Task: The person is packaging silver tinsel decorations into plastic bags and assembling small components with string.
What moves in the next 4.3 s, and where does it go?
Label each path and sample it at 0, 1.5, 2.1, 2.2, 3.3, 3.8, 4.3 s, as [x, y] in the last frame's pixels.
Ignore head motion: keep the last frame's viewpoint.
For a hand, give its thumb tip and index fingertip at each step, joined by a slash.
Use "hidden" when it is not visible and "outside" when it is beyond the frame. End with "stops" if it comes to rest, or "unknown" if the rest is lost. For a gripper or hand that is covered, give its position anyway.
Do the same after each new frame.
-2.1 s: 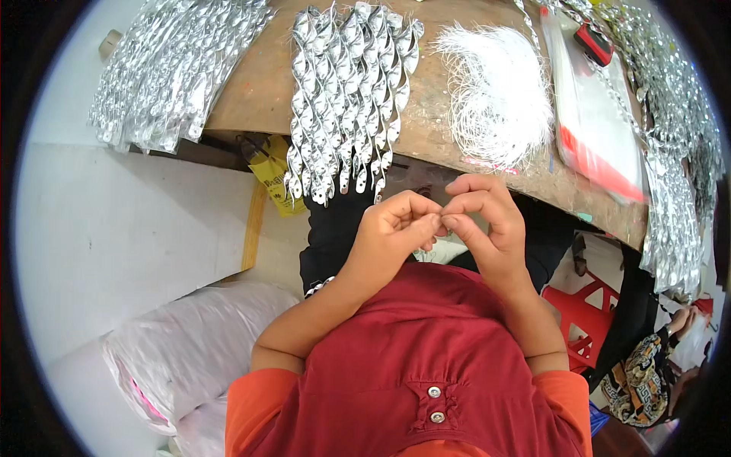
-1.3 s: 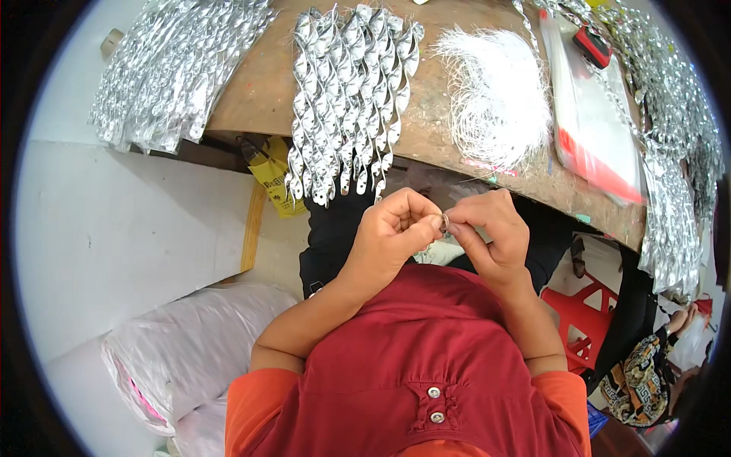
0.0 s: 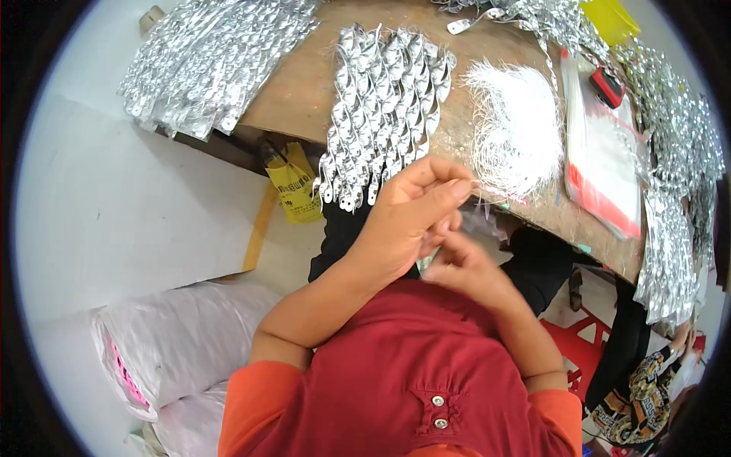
clear plastic bag: [602, 154] [602, 154] [602, 154] [602, 154] [597, 151] [607, 168] [611, 199]
single twisted silver strip with string: [432, 251] [429, 131] hidden hidden hidden hidden hidden
left hand: [461, 186]/[465, 184] [306, 172]/[309, 154] [359, 185]/[370, 166] [358, 187]/[369, 168] [402, 211]/[418, 197] [431, 229]/[449, 218] [466, 274]/[484, 241]
right hand: [428, 275]/[422, 251] [426, 69]/[435, 64] [566, 115]/[564, 110] [572, 120]/[572, 115] [627, 191]/[630, 191] [641, 196]/[642, 198] [600, 279]/[601, 278]

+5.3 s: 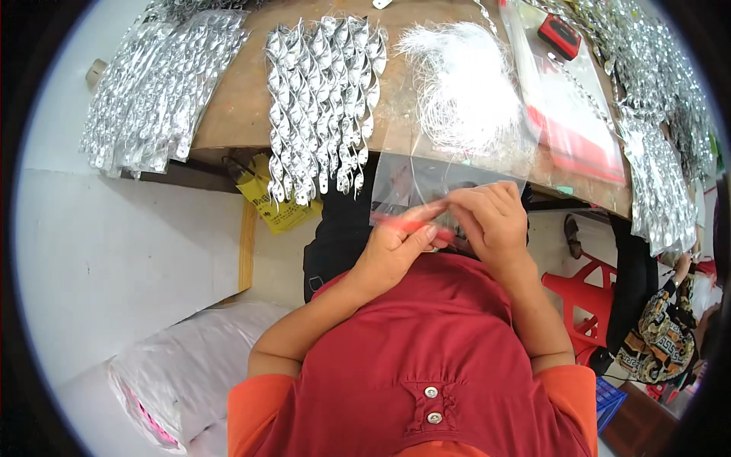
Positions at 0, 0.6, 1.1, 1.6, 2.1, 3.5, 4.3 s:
clear plastic bag: [448, 189] [495, 146] [383, 136] [236, 242] [255, 255] [368, 313] [360, 278]
left hand: [434, 226]/[444, 205] [465, 216]/[489, 172] [490, 245]/[513, 218] [272, 368]/[255, 333] [220, 277]/[209, 273] [304, 275]/[305, 276] [283, 232]/[283, 234]
right hand: [460, 212]/[459, 200] [516, 235]/[519, 182] [497, 291]/[479, 271] [291, 339]/[279, 341] [302, 289]/[282, 278] [403, 229]/[398, 225] [387, 199]/[384, 192]

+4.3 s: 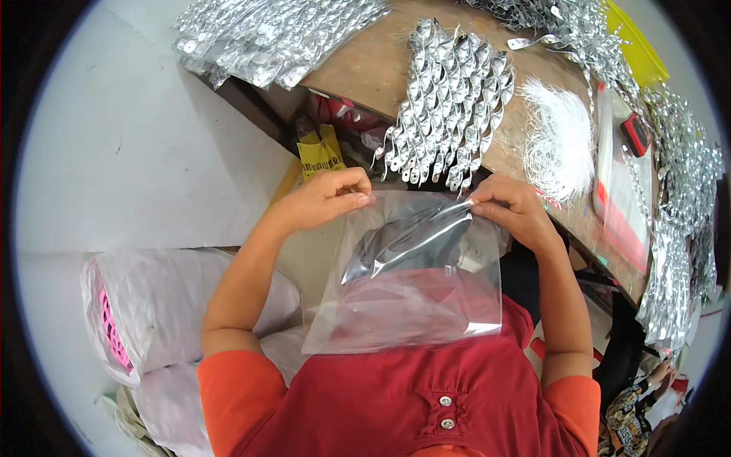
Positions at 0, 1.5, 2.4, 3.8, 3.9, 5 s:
bunch of twisted silver strips: [450, 107] [450, 107] [446, 98] [448, 125] [447, 125] [439, 127]
clear plastic bag: [411, 274] [421, 191] [422, 150] stops
left hand: [367, 201]/[362, 203] [394, 102]/[394, 105] [395, 99]/[398, 96] [394, 82]/[399, 82] [392, 83]/[397, 82] [385, 78]/[388, 75]
right hand: [477, 210]/[476, 204] [501, 147]/[498, 139] [399, 20]/[404, 9] [462, 23]/[468, 29] [457, 27]/[462, 34] [475, 33]/[472, 31]

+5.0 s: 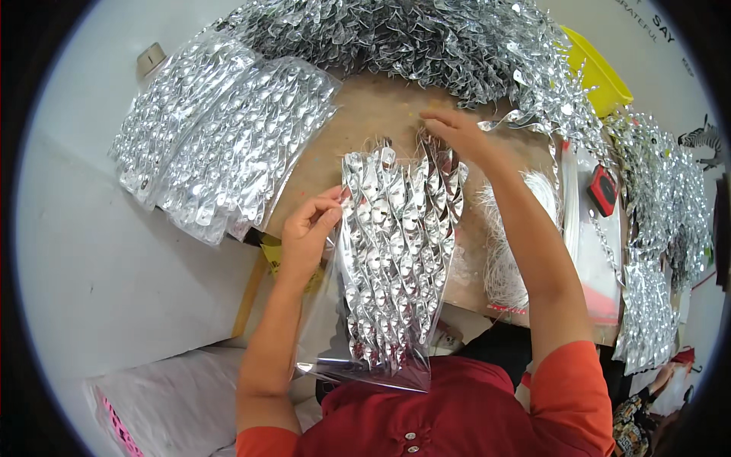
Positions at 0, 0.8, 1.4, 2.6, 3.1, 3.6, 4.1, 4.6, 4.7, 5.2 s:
bunch of twisted silver strips: [397, 249] [377, 247] [379, 244] [412, 243] [418, 277] [491, 198] [465, 220] [470, 102] [450, 95] [409, 190]
clear plastic bag: [379, 288] [369, 297] [366, 308] [420, 262] [429, 329] [559, 328] [518, 260] [526, 133] [493, 125] [429, 223]
thin red peel-off strip: hidden hidden hidden [346, 168] [432, 161] [534, 58] outside [655, 57] [592, 89] [471, 289]
left hand: [337, 212]/[339, 206] [317, 194]/[320, 189] [313, 210]/[309, 193] [260, 238]/[266, 229] [231, 278]/[240, 269] unknown
right hand: [429, 124]/[425, 118] [466, 174]/[461, 162] [444, 220]/[448, 225] [548, 220]/[548, 209] [631, 216]/[620, 208] unknown

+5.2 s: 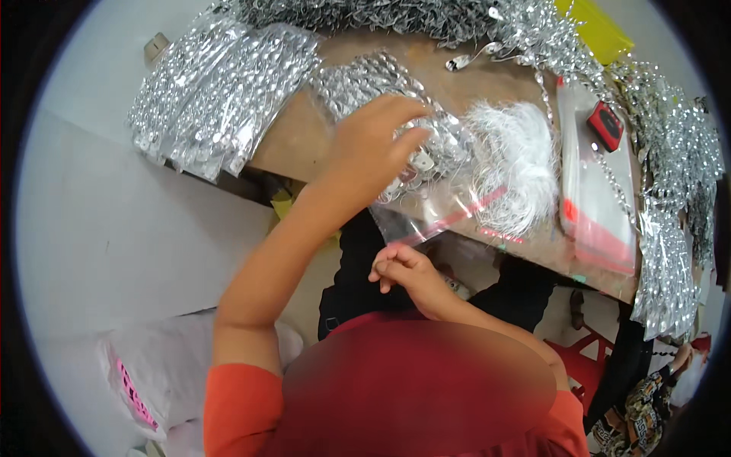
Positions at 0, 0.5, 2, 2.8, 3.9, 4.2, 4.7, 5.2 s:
bunch of twisted silver strips: [394, 120] [394, 120] [379, 131] [384, 146] stops
clear plastic bag: [409, 146] [402, 152] [381, 161] [384, 165] [387, 176] [388, 174] [388, 170] [382, 168]
thin red peel-off strip: [459, 215] [447, 220] [400, 244] [422, 248] [642, 291] hidden hidden hidden
left hand: [429, 139]/[426, 121] [386, 230]/[385, 238] [345, 225]/[347, 232] [371, 248]/[377, 265] [348, 250]/[352, 256] [344, 229]/[369, 197] [348, 235]/[367, 216] [346, 243]/[360, 218]
right hand: [386, 259]/[381, 262] [433, 260]/[432, 258] [397, 216]/[383, 167] [387, 268]/[385, 261] [655, 288]/[651, 291] [621, 296]/[626, 288] [512, 260]/[515, 216] [458, 239]/[440, 226]

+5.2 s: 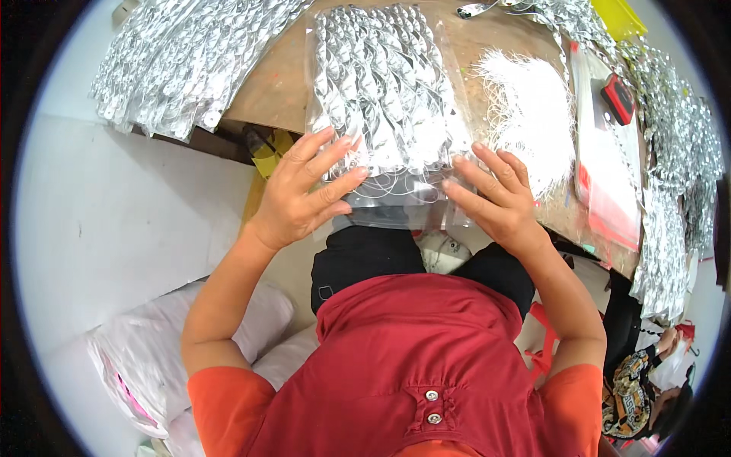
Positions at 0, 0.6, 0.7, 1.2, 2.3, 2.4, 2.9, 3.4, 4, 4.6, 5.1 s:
bunch of twisted silver strips: [386, 91] [391, 101] [390, 101] [391, 93] [387, 78] stops
clear plastic bag: [388, 114] [390, 103] [389, 101] [390, 94] [386, 79] stops
thin red peel-off strip: hidden hidden hidden hidden hidden hidden hidden hidden [628, 249] [596, 272] [528, 351]
left hand: [344, 202]/[363, 173] [322, 168]/[327, 171] [323, 164]/[322, 171] [332, 153]/[349, 150] [382, 183]/[374, 131] [385, 181]/[374, 129] [396, 183]/[381, 125] [361, 173]/[329, 121] [507, 237]/[531, 212] [525, 222]/[541, 210] [490, 254]/[510, 238]
right hand: [471, 198]/[454, 183] [476, 155]/[468, 162] [470, 151]/[468, 156] [466, 142]/[476, 106] [412, 178]/[424, 121] [412, 177]/[424, 120] [409, 179]/[429, 117] [424, 176]/[452, 120] [639, 241]/[642, 227] [596, 279]/[593, 283] [560, 322]/[561, 317]

